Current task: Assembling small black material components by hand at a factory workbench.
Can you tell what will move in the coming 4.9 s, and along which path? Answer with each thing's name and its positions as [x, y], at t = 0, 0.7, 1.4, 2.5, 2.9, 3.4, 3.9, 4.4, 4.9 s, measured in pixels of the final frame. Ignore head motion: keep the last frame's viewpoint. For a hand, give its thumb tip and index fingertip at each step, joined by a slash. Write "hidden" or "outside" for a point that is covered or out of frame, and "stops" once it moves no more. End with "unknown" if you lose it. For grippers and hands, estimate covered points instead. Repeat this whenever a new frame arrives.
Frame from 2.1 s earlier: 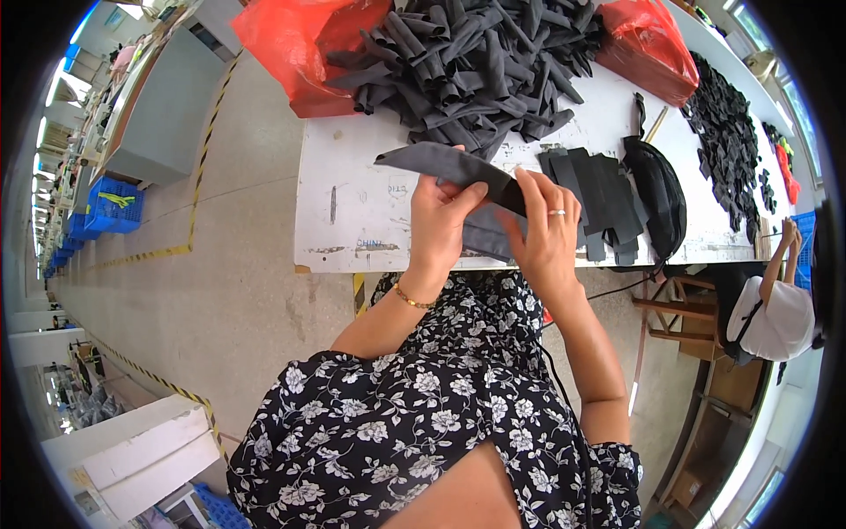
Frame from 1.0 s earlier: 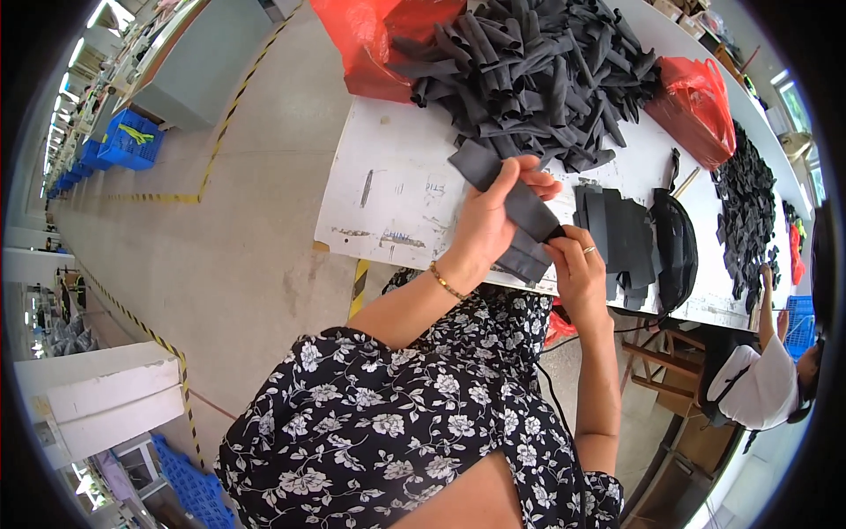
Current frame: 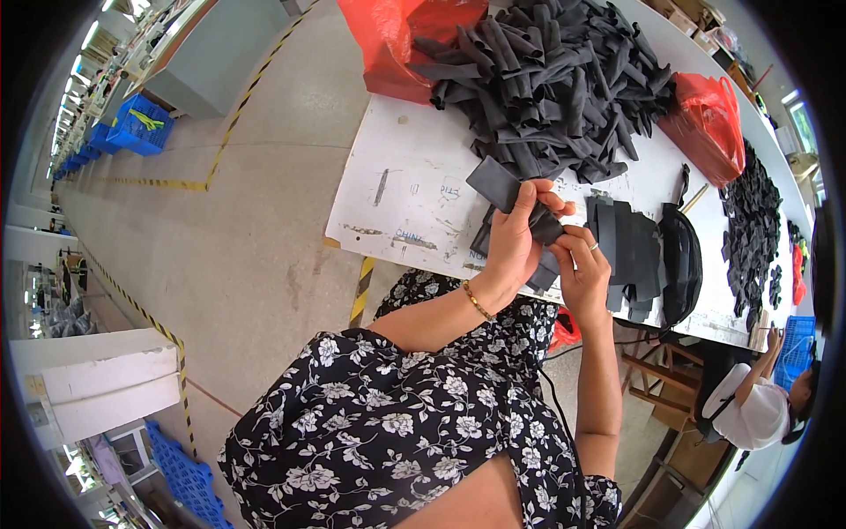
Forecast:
dark gray fabric sleeve: [514, 197] [536, 200] [533, 214] [528, 234] [523, 231] [529, 233] stops
dark gray fabric sleeve: hidden hidden hidden hidden hidden hidden [451, 73] [443, 150] [476, 170]
flat black insert strip: hidden hidden hidden hidden hidden hidden [598, 223] [599, 226] [613, 241]
left hand: [523, 182]/[547, 188] [492, 169]/[516, 170] [496, 167]/[503, 169] [493, 198]/[483, 180] [492, 253]/[483, 201] [481, 194]/[470, 166] [442, 63]/[445, 81] [437, 138]/[450, 144] [467, 155]/[479, 162]
right hand: [556, 246]/[560, 243] [562, 234]/[572, 228] [551, 238]/[560, 218] [544, 257]/[566, 233] [535, 254]/[545, 232] [552, 240]/[569, 221] [589, 244]/[602, 247] [598, 252]/[602, 245] [618, 247]/[625, 237]

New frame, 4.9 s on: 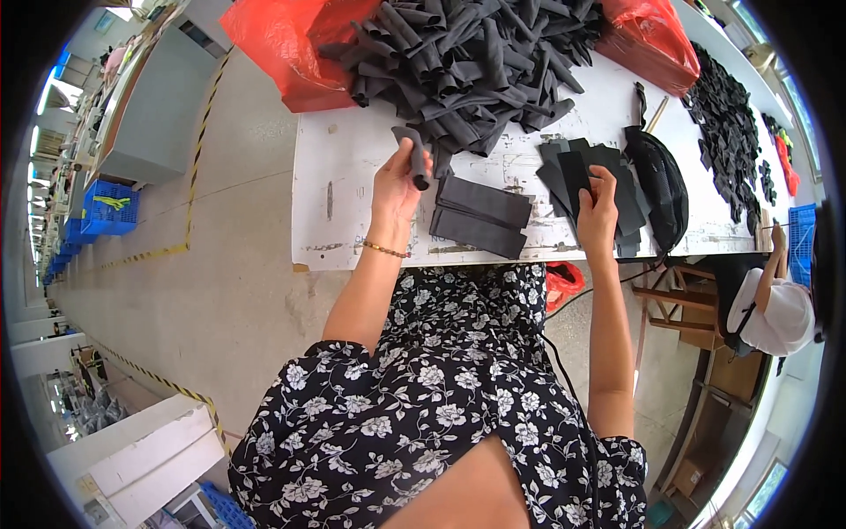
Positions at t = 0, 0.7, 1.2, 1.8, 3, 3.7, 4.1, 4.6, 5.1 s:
dark gray fabric sleeve: [415, 155] [439, 159] [445, 161] [419, 160] [443, 169] [436, 167] [426, 155] [463, 191] [477, 234]
flat black insert strip: [578, 183] [499, 196] [509, 186] [490, 202] hidden hidden hidden hidden hidden
left hand: [401, 143]/[415, 145] [439, 152]/[441, 150] [455, 160]/[448, 151] [470, 157]/[491, 155] [459, 152]/[486, 146] [452, 152]/[480, 147] [435, 138]/[469, 127] [413, 167]/[424, 160] [359, 107]/[360, 108]
right hand: [584, 188]/[589, 175] [510, 213]/[509, 189] [511, 199]/[507, 176] [481, 212]/[491, 185] [506, 200]/[510, 195] [497, 202]/[501, 197] [525, 172]/[515, 166] [517, 198]/[519, 192] [534, 230]/[548, 217]

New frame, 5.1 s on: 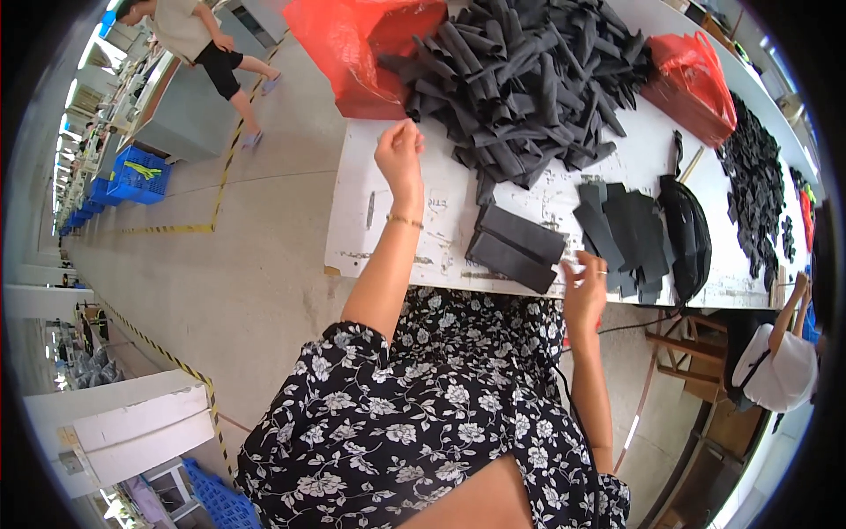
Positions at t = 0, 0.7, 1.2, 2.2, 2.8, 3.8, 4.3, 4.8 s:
dark gray fabric sleeve: hidden [429, 128] [469, 163] [485, 176] hidden [477, 179] [495, 188] [493, 187]
flat black insert strip: [595, 235] [600, 243] [549, 221] [551, 211] [558, 210] [536, 234] hidden hidden
left hand: [412, 121]/[412, 122] [421, 125]/[430, 126] [469, 160]/[471, 158] [493, 168]/[504, 169] unknown
right hand: [564, 265]/[579, 255] [606, 238]/[609, 219] [546, 238]/[558, 205] [559, 230]/[562, 210] [576, 226]/[578, 206] [539, 253]/[548, 226] [547, 243]/[554, 236] [549, 236]/[553, 230]

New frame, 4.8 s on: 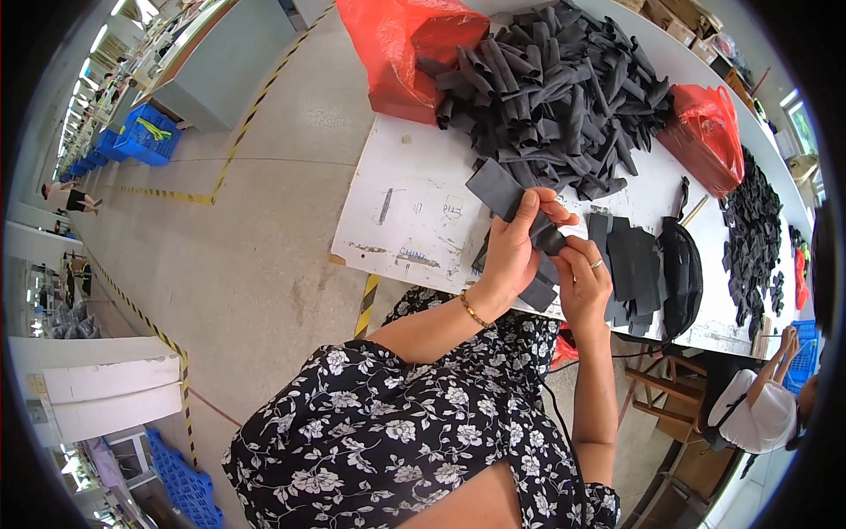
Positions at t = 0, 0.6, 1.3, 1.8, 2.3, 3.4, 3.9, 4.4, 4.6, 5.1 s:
dark gray fabric sleeve: [513, 204] [505, 208] [547, 209] [543, 260] [525, 271] [532, 279] stops
dark gray fabric sleeve: hidden hidden hidden hidden hidden [452, 189] [445, 185] [443, 172] [477, 191] [496, 190]
flat black insert strip: hidden hidden hidden hidden hidden [597, 267] [592, 271] [596, 267] [562, 250] [515, 234]
left hand: [528, 192]/[551, 198] [527, 197]/[550, 200] [504, 178]/[539, 174] [487, 207]/[498, 208] [429, 156]/[429, 151] [455, 201]/[462, 196] [454, 179]/[455, 191] [459, 177]/[464, 184] [487, 201]/[495, 204] [498, 207]/[509, 197]
right hand: [559, 258]/[563, 252] [557, 257]/[562, 252] [564, 233]/[562, 227] [557, 267]/[559, 267] [554, 285]/[567, 282] [588, 285]/[591, 280] [590, 292]/[589, 279] [581, 272]/[601, 270] [546, 268]/[567, 259] [514, 259]/[530, 250]

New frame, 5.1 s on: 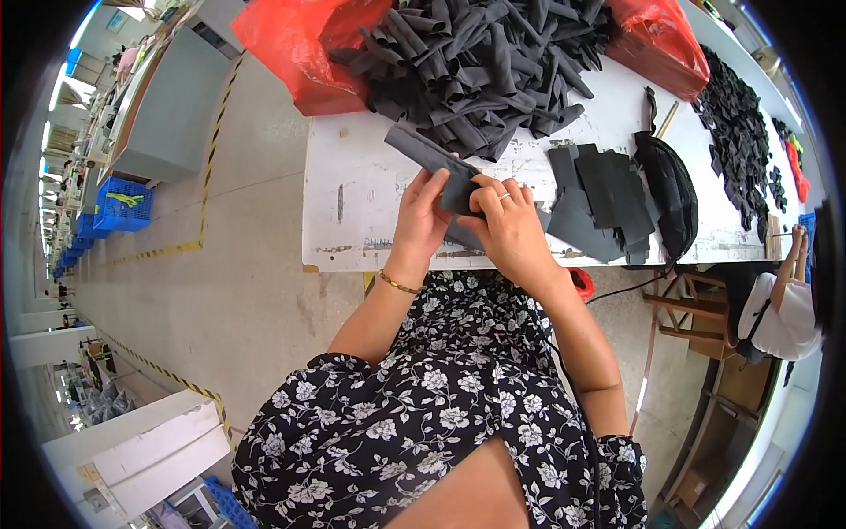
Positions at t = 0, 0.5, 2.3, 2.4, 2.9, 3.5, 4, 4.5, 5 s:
dark gray fabric sleeve: [431, 156] [428, 164] [431, 162] [414, 167] [429, 166] [425, 172] [440, 181] [441, 179] [433, 179]
flat black insert strip: [463, 194] [500, 200] [500, 190] [495, 211] [488, 213] [489, 210] hidden hidden hidden
left hand: [439, 172]/[450, 158] [426, 160]/[437, 160] [472, 180]/[460, 158] [475, 170]/[473, 150] [459, 164]/[481, 161] [444, 155]/[469, 147] [457, 168]/[485, 164] [471, 171]/[494, 170] [456, 163]/[486, 158]
right hand: [470, 220]/[483, 206] [501, 218]/[507, 183] [503, 210]/[505, 170] [479, 222]/[498, 179] [497, 238]/[503, 218] [506, 237]/[511, 225] [502, 222]/[506, 215] [504, 218]/[507, 211] [492, 214]/[501, 208]

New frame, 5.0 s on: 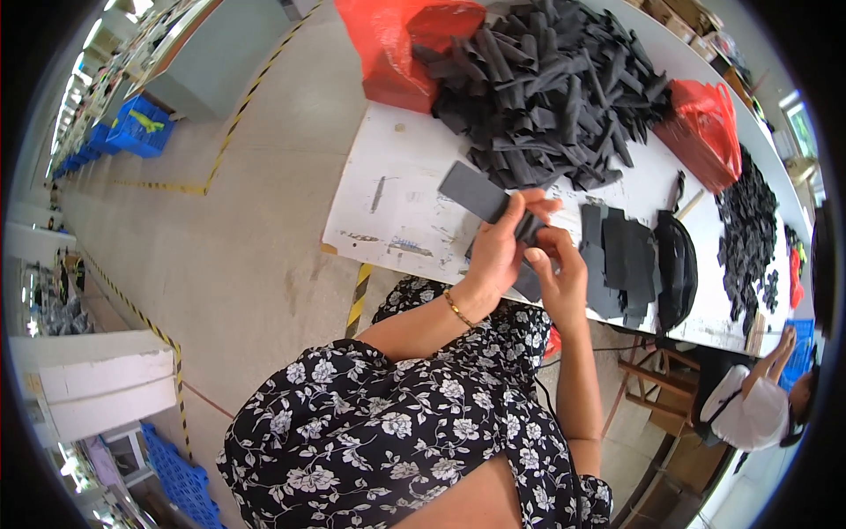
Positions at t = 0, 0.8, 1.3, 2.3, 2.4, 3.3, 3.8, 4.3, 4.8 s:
dark gray fabric sleeve: [486, 200] [502, 217] [498, 231] [537, 245] stops
dark gray fabric sleeve: hidden hidden hidden hidden [442, 119] [474, 172] [501, 184] [502, 184] [514, 188]
flat black insert strip: hidden hidden hidden [581, 265] [583, 266] [561, 238] [540, 231] [563, 230] [564, 228]
left hand: [515, 193]/[540, 196] [458, 183]/[469, 175] [453, 190]/[469, 188] [447, 110]/[439, 119] [439, 114]/[440, 120] [478, 171]/[488, 168] [504, 183]/[513, 185] [518, 193]/[520, 186] [523, 194]/[526, 189]
right hand: [530, 248]/[539, 245] [543, 251]/[555, 245] [540, 271]/[549, 265] [580, 287]/[596, 268] [577, 296]/[590, 277] [555, 258]/[571, 253] [548, 247]/[549, 231] [566, 248]/[564, 225] [574, 250]/[574, 228]

